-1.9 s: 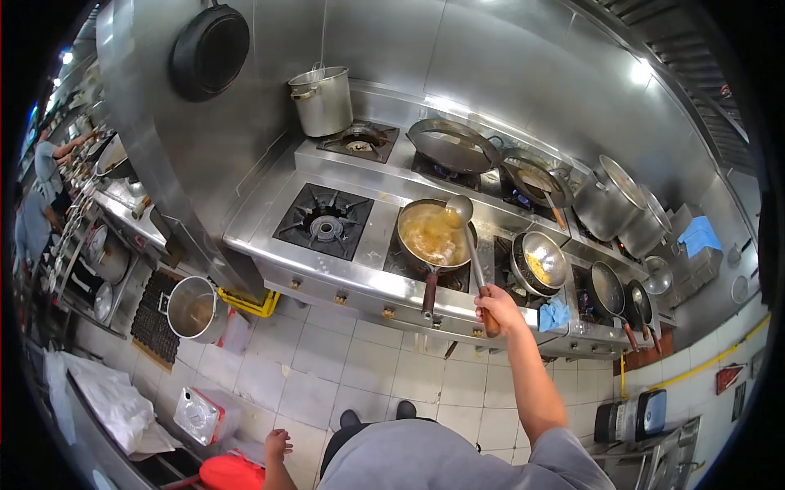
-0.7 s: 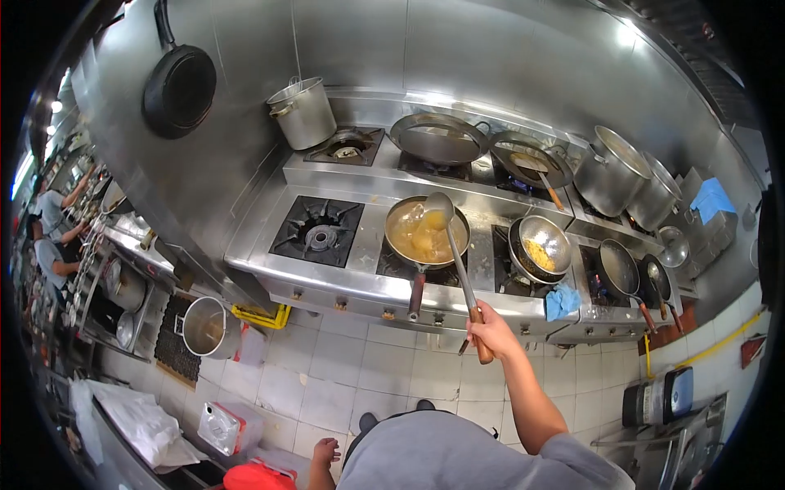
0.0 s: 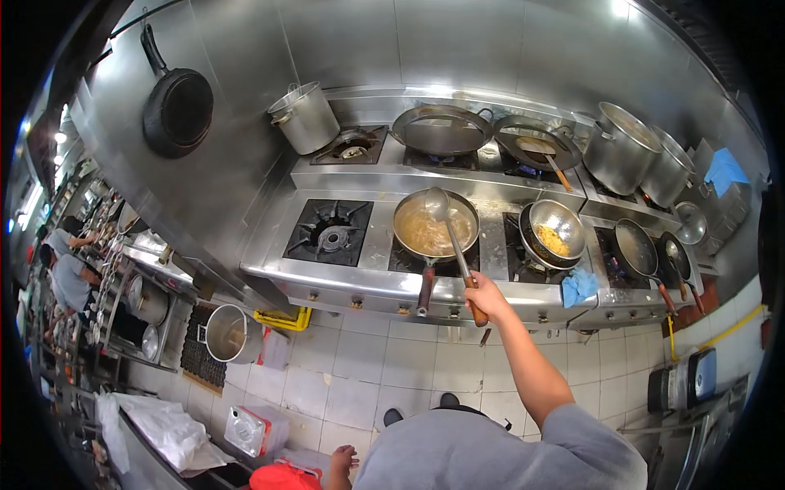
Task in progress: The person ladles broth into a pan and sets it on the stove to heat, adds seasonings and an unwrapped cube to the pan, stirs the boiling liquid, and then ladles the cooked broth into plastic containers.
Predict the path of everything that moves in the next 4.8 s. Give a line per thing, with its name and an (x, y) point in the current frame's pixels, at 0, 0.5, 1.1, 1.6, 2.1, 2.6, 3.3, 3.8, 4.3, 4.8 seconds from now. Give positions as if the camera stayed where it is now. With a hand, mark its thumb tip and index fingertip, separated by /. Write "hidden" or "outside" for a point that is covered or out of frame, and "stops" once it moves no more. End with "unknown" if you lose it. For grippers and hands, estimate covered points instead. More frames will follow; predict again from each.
long metal ladle with wooden handle: (460, 252) (447, 272) (485, 264) (481, 273) (450, 274) (461, 255) (459, 277) (449, 271) (466, 269) (472, 275)
right hand: (462, 291)/(464, 271) (471, 299)/(466, 297) (492, 315)/(499, 285) (491, 316)/(496, 291) (469, 309)/(467, 288) (472, 295)/(475, 268) (475, 304)/(472, 300) (454, 306)/(455, 304) (469, 315)/(473, 306) (484, 312)/(486, 309)

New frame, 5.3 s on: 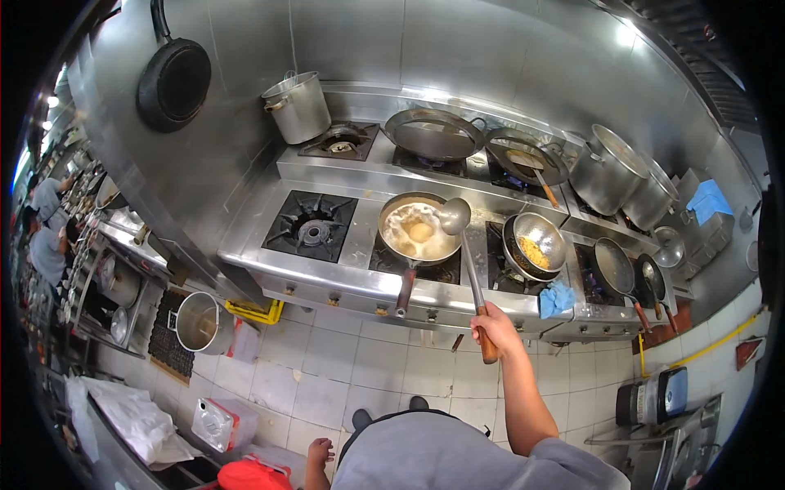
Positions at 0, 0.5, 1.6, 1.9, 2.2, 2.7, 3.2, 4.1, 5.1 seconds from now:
long metal ladle with wooden handle: (472, 274) (473, 277) (525, 441) outside outside outside outside outside outside
broth pan with brown handle: (420, 229) (420, 229) (420, 229) (420, 229) (420, 229) (420, 229) (422, 232) (565, 286) (672, 462)
left hand: (330, 437)/(329, 436) (330, 435)/(330, 434) (370, 306)/(378, 317) (374, 304)/(385, 311) (378, 304)/(386, 308) (398, 292)/(411, 304) (423, 281)/(418, 287) (560, 378)/(550, 386) (664, 461)/(663, 460)
right hand: (472, 316)/(475, 311) (475, 319)/(477, 314) (510, 466)/(509, 461) outside outside outside outside outside outside

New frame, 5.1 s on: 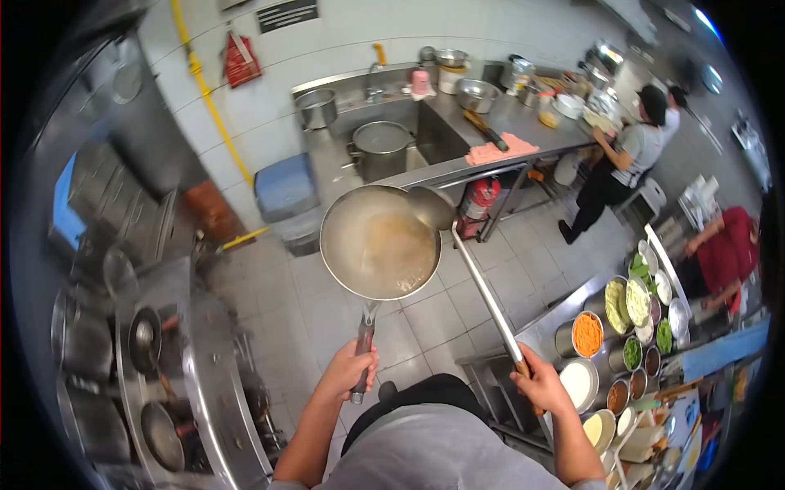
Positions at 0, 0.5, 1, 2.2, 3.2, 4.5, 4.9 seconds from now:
long metal ladle with wooden handle: (486, 292) (511, 230) (536, 171) (580, 101) (587, 115) (572, 118) (583, 105)
broth pan with brown handle: (380, 244) (444, 177) (488, 150) (530, 122) (518, 121) (523, 119) (525, 122)
left hand: (376, 356)/(374, 349) (437, 234)/(434, 232) (478, 178)/(477, 178) (535, 129)/(532, 130) stops
right hand: (515, 374)/(517, 342) (535, 274)/(530, 264) (558, 194)/(549, 197) (596, 109)/(590, 113) (598, 132)/(596, 127) (598, 125)/(587, 131) (601, 112)/(592, 117)

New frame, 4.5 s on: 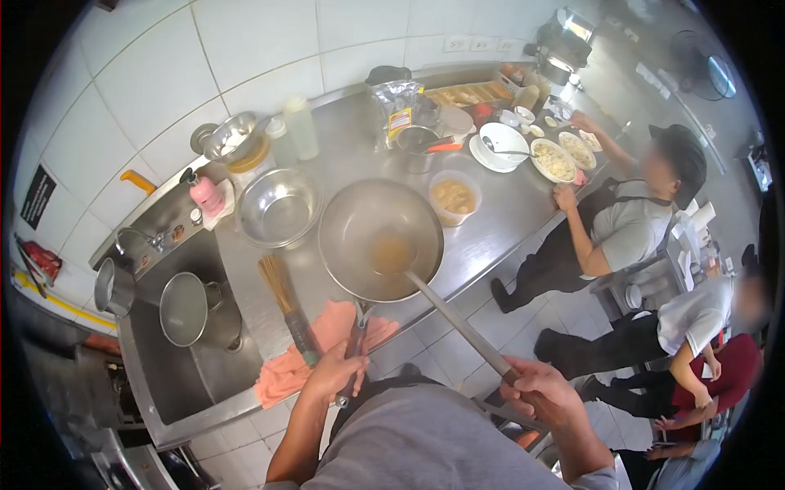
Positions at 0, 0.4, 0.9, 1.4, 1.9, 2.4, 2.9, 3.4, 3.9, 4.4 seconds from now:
long metal ladle with wooden handle: (461, 325) (511, 270) (526, 252) (516, 245) (470, 312) (461, 329) (511, 266) (529, 244) (535, 235) (534, 237)
right hand: (522, 380)/(495, 360) (554, 325)/(529, 308) (546, 305)/(538, 277) (534, 335)/(544, 292) (506, 379)/(500, 344) (520, 382)/(492, 362) (549, 316)/(529, 294) (558, 294)/(547, 272) (562, 295)/(554, 267) (559, 301)/(553, 269)

